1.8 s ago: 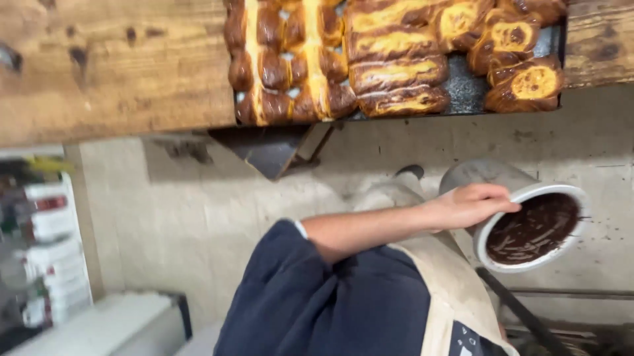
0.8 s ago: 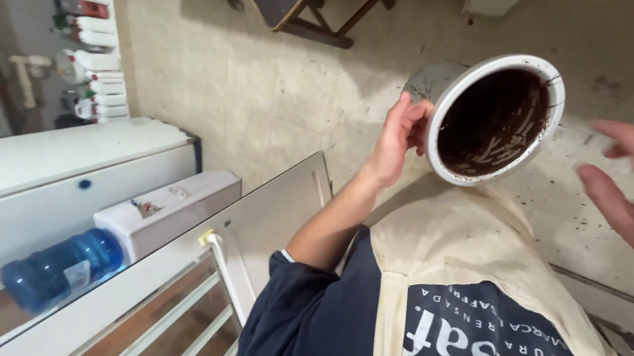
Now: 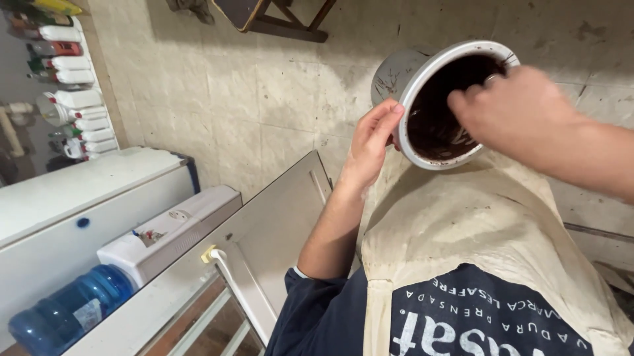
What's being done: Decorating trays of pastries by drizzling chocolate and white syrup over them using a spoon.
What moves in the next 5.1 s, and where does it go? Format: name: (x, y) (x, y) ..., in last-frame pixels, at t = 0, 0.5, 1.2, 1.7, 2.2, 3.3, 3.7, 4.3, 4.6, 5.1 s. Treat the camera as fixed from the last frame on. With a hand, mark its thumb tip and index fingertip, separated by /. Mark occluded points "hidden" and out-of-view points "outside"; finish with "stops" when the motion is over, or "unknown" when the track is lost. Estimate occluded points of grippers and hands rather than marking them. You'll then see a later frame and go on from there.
white tub of melted chocolate: (448, 102) (440, 104) (422, 105) (451, 105) (459, 100) (422, 80) (410, 85) (296, 46) (256, 27) (233, 9)
left hand: (401, 107)/(398, 132) (393, 109)/(381, 132) (359, 109)/(366, 125) (392, 119)/(383, 133) (405, 121)/(397, 129) (379, 111)/(380, 120) (365, 104)/(368, 113) (285, 76)/(289, 83) (247, 57)/(248, 64) (231, 51)/(229, 59)
right hand: (487, 111)/(480, 110) (453, 115)/(447, 113) (429, 117)/(424, 110) (456, 135)/(428, 106) (452, 130)/(443, 112) (438, 106)/(434, 96) (425, 92)/(422, 84) (337, 49)/(337, 49) (297, 26)/(294, 22) (293, 29)/(298, 33)

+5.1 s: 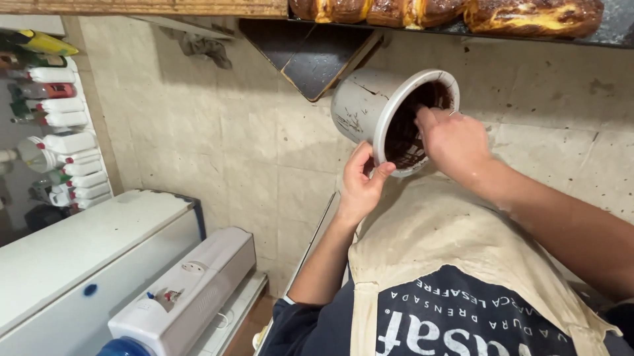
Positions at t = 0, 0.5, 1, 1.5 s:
white tub of melted chocolate: (396, 119) (501, 112) outside outside
left hand: (394, 160)/(382, 164) (510, 180)/(481, 181) outside outside
right hand: (426, 125)/(430, 128) (521, 127)/(524, 121) outside outside

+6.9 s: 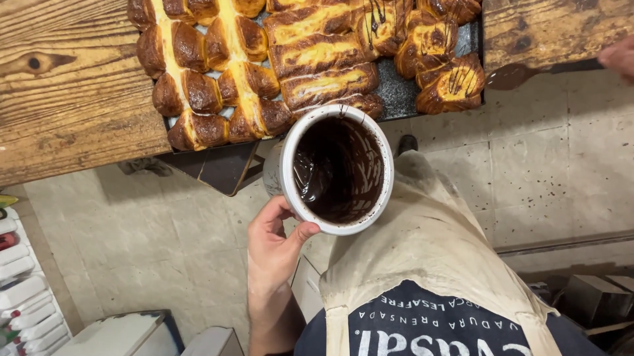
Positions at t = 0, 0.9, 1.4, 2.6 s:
white tub of melted chocolate: (333, 169) (328, 177) (321, 175) (364, 128)
black-handled spoon: (560, 68) (500, 70) (535, 37) (393, 110)
left hand: (317, 226)/(308, 212) (313, 232)/(303, 220) (307, 233)/(298, 220) (387, 187)/(363, 185)
right hand: (600, 54)/(600, 57) (523, 56)/(530, 61) (562, 21)/(568, 42) (421, 120)/(413, 112)

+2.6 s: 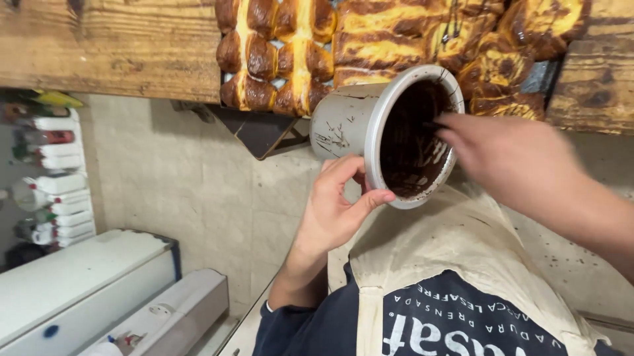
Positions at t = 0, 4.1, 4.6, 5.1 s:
white tub of melted chocolate: (391, 133) (427, 122) (432, 142) (436, 152)
black-handled spoon: (430, 125) outside outside outside
left hand: (394, 195)/(374, 186) (424, 176)/(401, 172) (443, 190)/(419, 188) (432, 205)/(411, 206)
right hand: (454, 142)/(449, 132) outside unknown

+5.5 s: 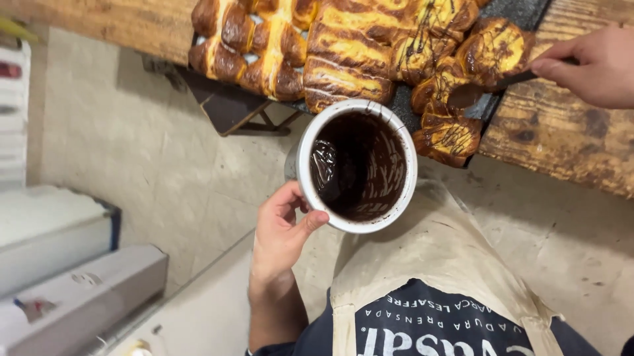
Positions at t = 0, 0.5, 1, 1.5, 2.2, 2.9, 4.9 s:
white tub of melted chocolate: (355, 166) (310, 178) (307, 175) (353, 172) (376, 171) (378, 168) (275, 157)
black-handled spoon: (503, 82) (506, 132) (522, 124) hidden hidden hidden (329, 152)
left hand: (326, 215)/(319, 202) (275, 220)/(270, 207) (270, 204)/(269, 190) (355, 212)/(352, 195) (367, 221)/(370, 215) (360, 220)/(371, 216) (255, 201)/(257, 192)
right hand: (537, 63)/(540, 67) (535, 127)/(538, 128) (553, 149)/(541, 154) (393, 179)/(403, 167) (424, 203)/(427, 207) (425, 207)/(426, 215) (352, 143)/(352, 143)

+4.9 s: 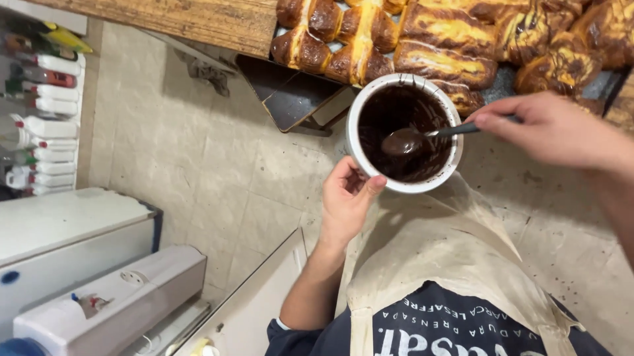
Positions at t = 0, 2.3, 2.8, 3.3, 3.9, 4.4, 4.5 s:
white tub of melted chocolate: (403, 133) (363, 147) (369, 145) (389, 125) (407, 122) (415, 136) (420, 133)
black-handled spoon: (446, 132) hidden hidden (482, 115) (472, 110) (463, 106) (485, 76)
left hand: (384, 180)/(374, 174) (349, 203)/(334, 196) (352, 202)/(338, 194) (389, 182)/(372, 180) (421, 184)/(403, 181) (394, 170)/(379, 180) (400, 169)/(387, 175)

